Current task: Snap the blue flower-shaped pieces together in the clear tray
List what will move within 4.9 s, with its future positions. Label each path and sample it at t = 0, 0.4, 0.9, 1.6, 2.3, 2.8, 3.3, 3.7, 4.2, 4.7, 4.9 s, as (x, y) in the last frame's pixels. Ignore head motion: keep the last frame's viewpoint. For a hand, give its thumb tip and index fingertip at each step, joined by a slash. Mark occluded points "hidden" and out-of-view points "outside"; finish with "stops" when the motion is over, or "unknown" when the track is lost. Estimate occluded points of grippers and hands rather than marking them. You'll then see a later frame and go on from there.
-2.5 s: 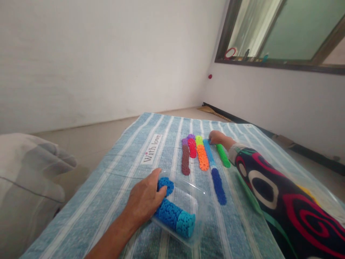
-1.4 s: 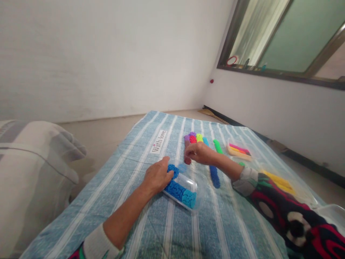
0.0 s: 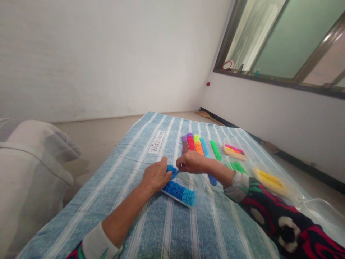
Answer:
stack of dark blue flower pieces: (212, 179) (212, 179) (212, 179) (212, 179) (214, 171) (213, 169) stops
left hand: (169, 171)/(166, 165) (167, 172)/(169, 162) (171, 170)/(168, 158) (170, 169)/(166, 157) (171, 169)/(167, 160) stops
right hand: (181, 171)/(181, 171) (176, 169)/(174, 169) (179, 170)/(178, 169) (215, 176)/(214, 165) (214, 183)/(209, 165) (212, 179)/(207, 163) stops

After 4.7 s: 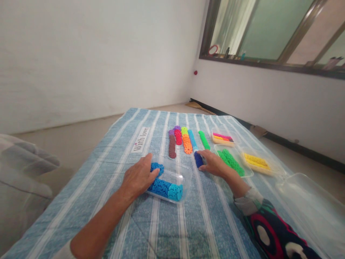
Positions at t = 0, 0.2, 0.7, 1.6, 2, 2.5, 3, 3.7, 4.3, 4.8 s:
bunch of turquoise flower pieces: (197, 152) (197, 152) (198, 155) hidden hidden (178, 187) (175, 190) (176, 195) stops
right hand: (200, 169)/(196, 154) (200, 169)/(196, 154) (198, 160)/(194, 156) (164, 174)/(162, 176) (165, 175)/(162, 175) (181, 196)/(175, 187) (179, 197)/(171, 189) (183, 163)/(180, 159) (194, 140)/(192, 138) (194, 143)/(193, 140)

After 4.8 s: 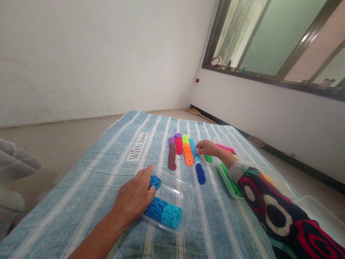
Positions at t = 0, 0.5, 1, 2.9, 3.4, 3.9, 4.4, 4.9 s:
right hand: (197, 153)/(195, 150) (203, 183)/(192, 160) (199, 169)/(194, 153) unknown

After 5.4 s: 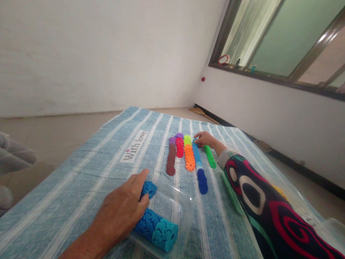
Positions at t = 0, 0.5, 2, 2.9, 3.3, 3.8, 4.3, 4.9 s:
bunch of sky-blue flower pieces: (195, 143) (195, 143) (151, 199) (145, 194) (147, 192) (147, 190) (147, 192) (145, 190)
left hand: (144, 192)/(146, 172) (144, 192)/(146, 172) (147, 198)/(151, 171) (155, 201)/(153, 171) (154, 198)/(153, 172) (152, 195)/(151, 170) (152, 193)/(150, 169) (149, 193)/(149, 169)
right hand: (195, 143)/(193, 139) (195, 145)/(192, 141) (162, 201)/(155, 199) (163, 202)/(152, 210) (163, 200)/(151, 204) (155, 201)/(150, 203) (157, 201)/(146, 194) (153, 201)/(145, 196)

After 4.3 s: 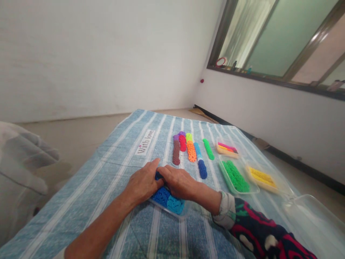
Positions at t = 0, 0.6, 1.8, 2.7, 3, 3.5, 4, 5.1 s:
bunch of sky-blue flower pieces: (197, 148) (197, 148) hidden (196, 147) (196, 147) (196, 146) (197, 145) (168, 183)

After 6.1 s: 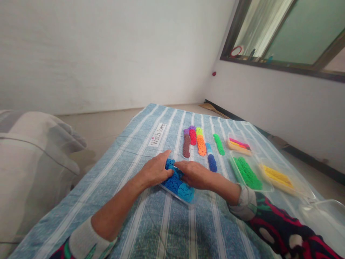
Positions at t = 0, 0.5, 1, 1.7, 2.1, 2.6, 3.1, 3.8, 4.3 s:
left hand: (171, 170)/(170, 151) (177, 170)/(172, 158) (176, 169)/(173, 157) (175, 169)/(171, 155) (176, 170)/(171, 153) (176, 170)/(172, 154) (176, 169)/(172, 154) stops

